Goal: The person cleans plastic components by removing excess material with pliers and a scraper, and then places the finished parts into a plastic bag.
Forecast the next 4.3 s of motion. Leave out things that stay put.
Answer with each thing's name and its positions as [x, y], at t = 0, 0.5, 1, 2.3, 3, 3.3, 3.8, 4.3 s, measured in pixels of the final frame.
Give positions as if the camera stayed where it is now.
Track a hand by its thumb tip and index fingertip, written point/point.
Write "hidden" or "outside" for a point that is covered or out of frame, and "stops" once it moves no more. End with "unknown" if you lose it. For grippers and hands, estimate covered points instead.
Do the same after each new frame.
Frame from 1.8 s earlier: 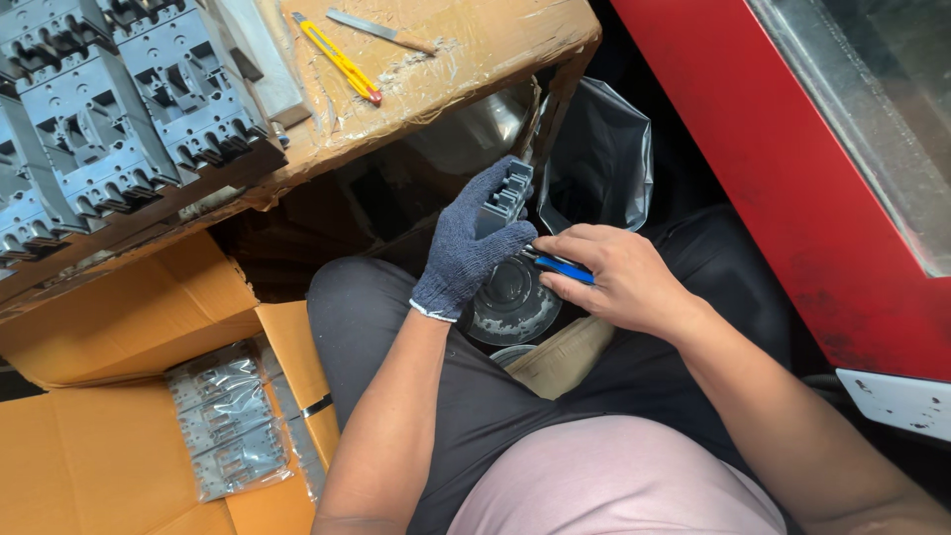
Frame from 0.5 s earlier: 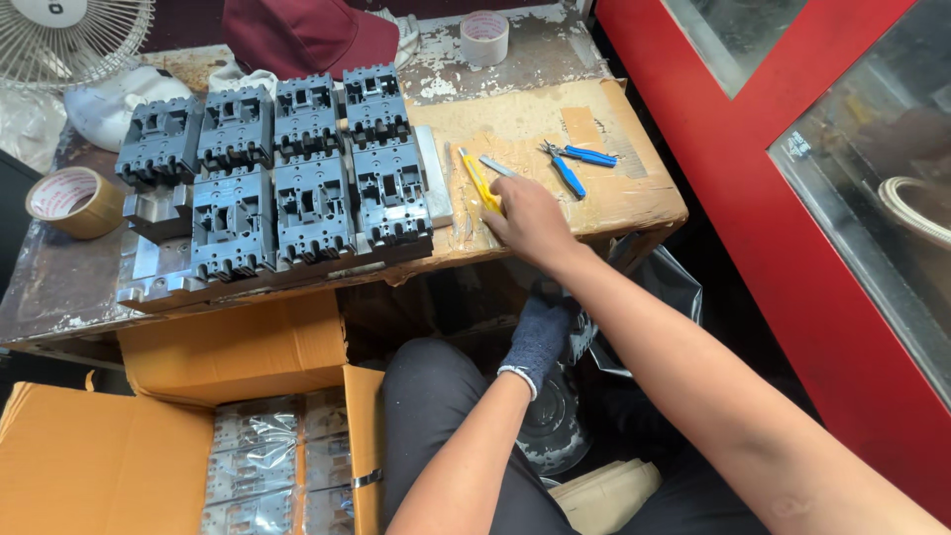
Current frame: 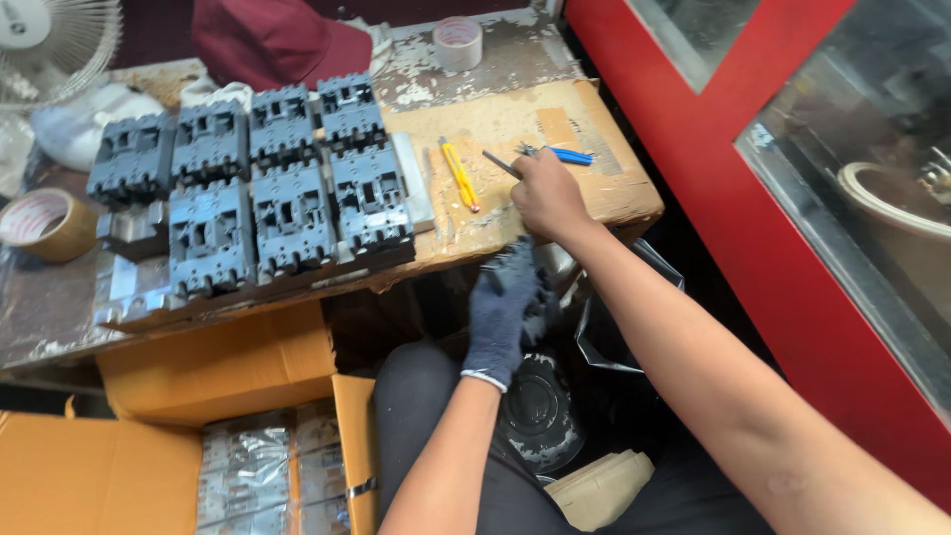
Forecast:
metal file scraper: [505, 166] [597, 252] [557, 250] [658, 275] [703, 230] [571, 249] [554, 252] [538, 255]
gray plastic housing: [532, 285] [509, 180] [517, 185] [610, 288] [518, 174] [513, 182] [508, 177] [509, 173]
left hand: [531, 277]/[523, 255] [527, 192]/[520, 169] [533, 199]/[525, 173] [603, 313]/[595, 283] [542, 193]/[530, 161] [523, 189]/[514, 158] [520, 189]/[511, 158] [521, 184]/[507, 147]
right hand: [522, 182]/[518, 170] [604, 254]/[574, 252] [561, 255]/[552, 273] [655, 274]/[644, 283] [696, 248]/[684, 261] [580, 258]/[571, 276] [519, 219]/[514, 234] [547, 262]/[542, 280]

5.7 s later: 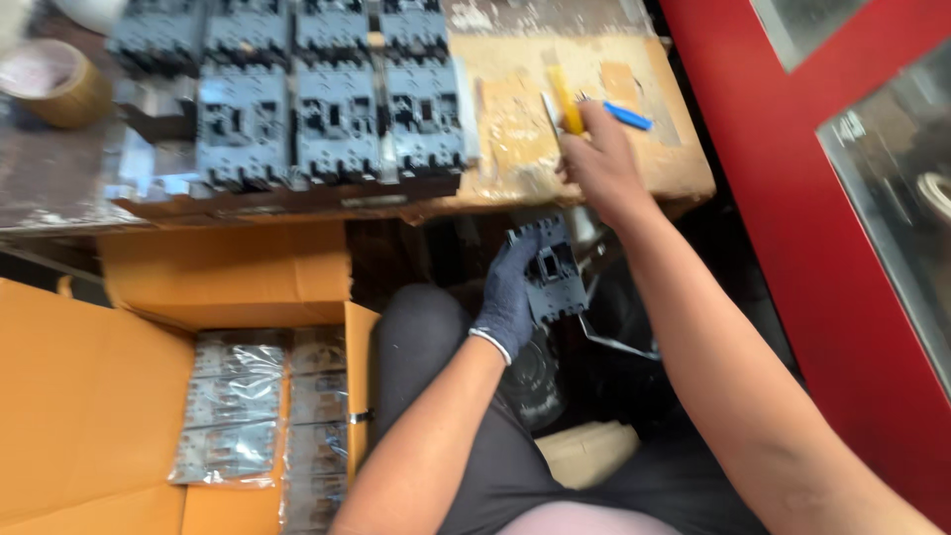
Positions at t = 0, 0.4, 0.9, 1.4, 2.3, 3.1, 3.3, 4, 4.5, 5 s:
yellow utility knife: [566, 104] [681, 282] [711, 366] [652, 352] [636, 349] [643, 366] [647, 367] [695, 342] [691, 332] [677, 332]
gray plastic housing: [550, 270] [597, 316] [603, 317] [576, 293] [573, 289] [577, 274] [577, 274] [568, 277] stops
left hand: [528, 240]/[541, 230] [571, 271]/[596, 270] [573, 271]/[619, 281] [547, 254]/[584, 258] [551, 256]/[579, 256] [564, 268]/[582, 235] [562, 268]/[579, 235] [545, 260]/[573, 240] stops
right hand: [563, 146]/[563, 134] [639, 278]/[631, 276] [633, 365]/[651, 347] [616, 353]/[620, 355] [602, 351]/[609, 356] [597, 367]/[600, 355] [597, 368]/[602, 353] [636, 343]/[642, 330] [636, 333]/[643, 317] [630, 335]/[634, 322]

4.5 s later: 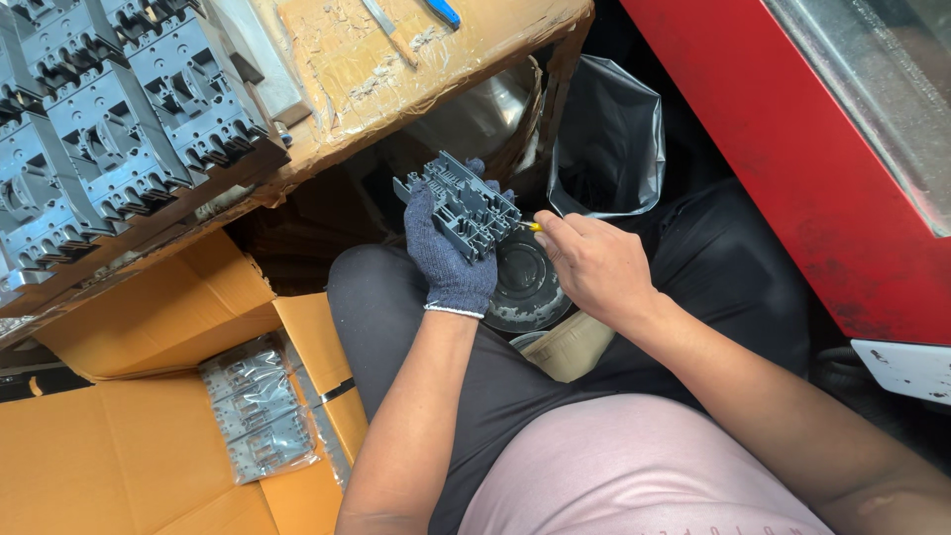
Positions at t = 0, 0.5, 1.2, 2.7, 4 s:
yellow utility knife: [536, 227] [534, 230] [564, 227] [566, 219] [502, 320]
gray plastic housing: [459, 205] [456, 207] [474, 202] [490, 216] [470, 204]
left hand: [420, 191]/[452, 162] [422, 194]/[447, 164] [443, 209]/[475, 153] [398, 198]/[483, 147] [427, 183]/[473, 154]
right hand: [537, 237]/[540, 217] [537, 240]/[539, 224] [542, 239]/[536, 226] [532, 250]/[538, 217] [513, 311]/[522, 315]

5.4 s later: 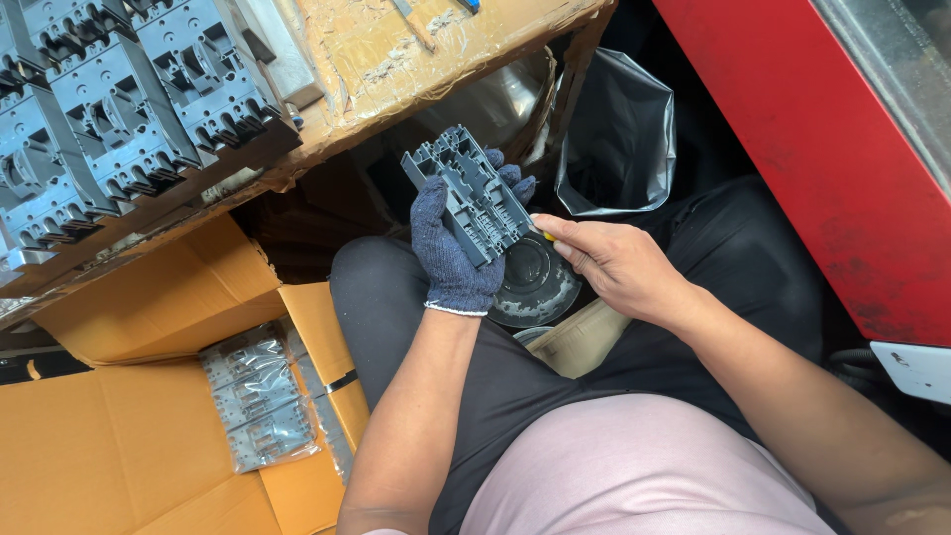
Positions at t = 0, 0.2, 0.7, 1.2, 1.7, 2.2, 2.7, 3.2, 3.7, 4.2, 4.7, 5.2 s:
yellow utility knife: [547, 235] [545, 232] [581, 236] [583, 225] [574, 201] [513, 232] [553, 216] [577, 270] [566, 268] [566, 270] [532, 198] [369, 18]
gray plastic housing: [468, 195] [467, 192] [477, 190] [475, 200] [457, 208] [387, 245] outside outside outside outside outside hidden
gray plastic housing: [39, 171] [39, 171] [39, 171] [39, 171] [39, 171] [39, 171] [39, 171] [39, 171] [39, 171] [54, 174] outside [347, 157]
left hand: [433, 184]/[470, 149] [438, 184]/[471, 151] [435, 195]/[480, 136] [413, 195]/[480, 126] [392, 202]/[471, 152] [317, 231]/[372, 211] [31, 251]/outside outside outside [20, 124]/[2, 104] [53, 138]/outside [339, 206]/[319, 184]
right hand: [556, 249]/[531, 218] [556, 246]/[532, 217] [559, 221]/[542, 218] [547, 241]/[540, 226] [531, 232]/[527, 223] [442, 289]/[436, 259] [517, 242]/[504, 210] [560, 272]/[550, 266] [558, 274]/[545, 263] [560, 278]/[547, 267] [518, 194]/[504, 189] [441, 48]/[436, 52]

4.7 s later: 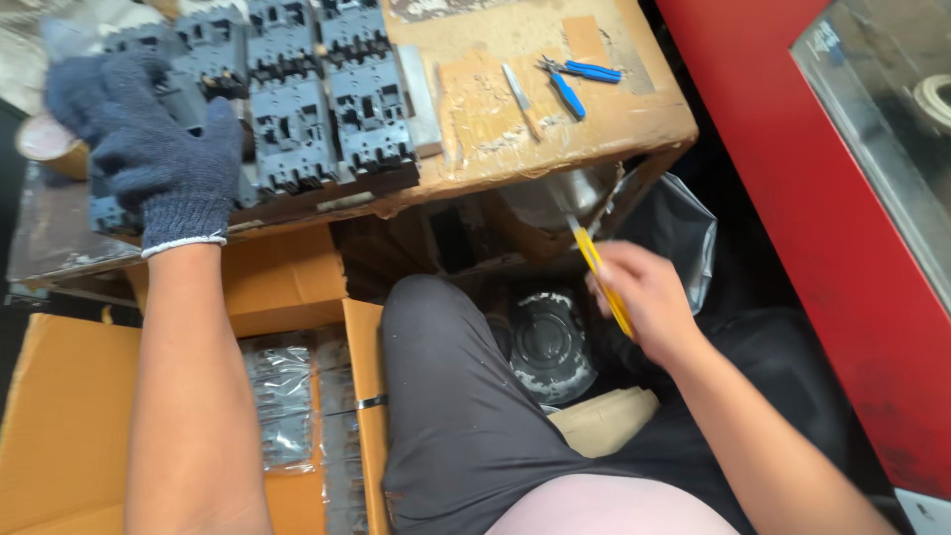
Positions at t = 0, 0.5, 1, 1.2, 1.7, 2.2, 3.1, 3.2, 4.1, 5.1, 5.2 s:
yellow utility knife: [600, 276] [494, 86] stops
gray plastic housing: [181, 111] [450, 194] [563, 308] [553, 292] [539, 272] [569, 302] [555, 305] [555, 299] [632, 378] [593, 321] [585, 321]
clear plastic bag: hidden hidden hidden hidden [635, 303] [608, 302] [637, 309] [634, 301] [658, 289] [606, 258] [599, 264]
left hand: [231, 122]/[150, 76] [448, 240]/[431, 216] [548, 327]/[552, 285] [538, 313]/[567, 296] [512, 259]/[536, 239] [562, 296]/[581, 280] [547, 301]/[569, 286] [546, 296]/[560, 281] [629, 373]/[637, 330] [588, 313]/[596, 283] [580, 306]/[586, 279]
right hand: [603, 271]/[588, 262] [561, 131]/[553, 132] [542, 162]/[549, 157] [568, 177]/[576, 168] [642, 279]/[627, 282] [659, 300]/[631, 306] [665, 290]/[645, 308] [662, 292]/[644, 309] [698, 275]/[666, 279] [645, 297]/[639, 293] [638, 315]/[660, 286]

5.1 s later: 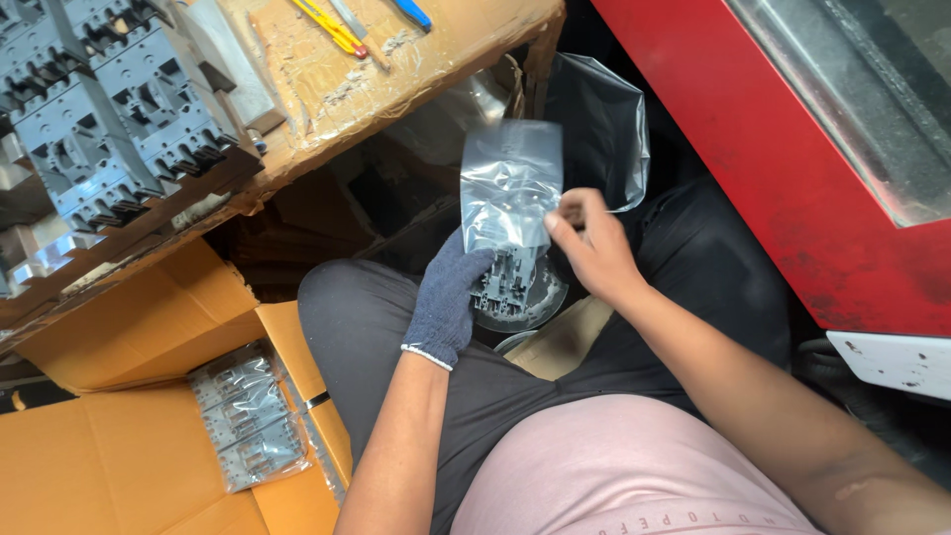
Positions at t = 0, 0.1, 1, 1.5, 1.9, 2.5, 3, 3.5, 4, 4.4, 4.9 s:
gray plastic housing: [508, 260] [501, 262] [514, 252] [514, 257] [521, 281] [255, 338] [261, 503] [219, 507] hidden hidden hidden
gray plastic housing: [86, 153] [86, 153] [86, 153] [86, 153] [86, 153] [86, 153] [86, 153] [86, 153] [54, 108] [446, 249] [468, 245]
clear plastic bag: [510, 187] [499, 197] [517, 245] [515, 250] [527, 290] [255, 332] [263, 499] [220, 505] hidden hidden hidden
left hand: [492, 254]/[499, 219] [483, 249]/[488, 217] [496, 252]/[500, 237] [527, 285]/[502, 221] [486, 274]/[482, 237] [257, 397]/[177, 374] [278, 508]/[266, 517] [206, 520]/outside [41, 78]/outside [429, 238]/[406, 191] [424, 226]/[446, 194]
right hand: [554, 218]/[551, 215] [545, 241]/[559, 202] [539, 235]/[548, 244] [542, 228]/[554, 237] [529, 240]/[515, 240] [300, 399]/[277, 320] [444, 306]/[428, 287] [470, 269]/[459, 254] [488, 239]/[482, 229] [463, 128]/[467, 111] [480, 115]/[481, 110]

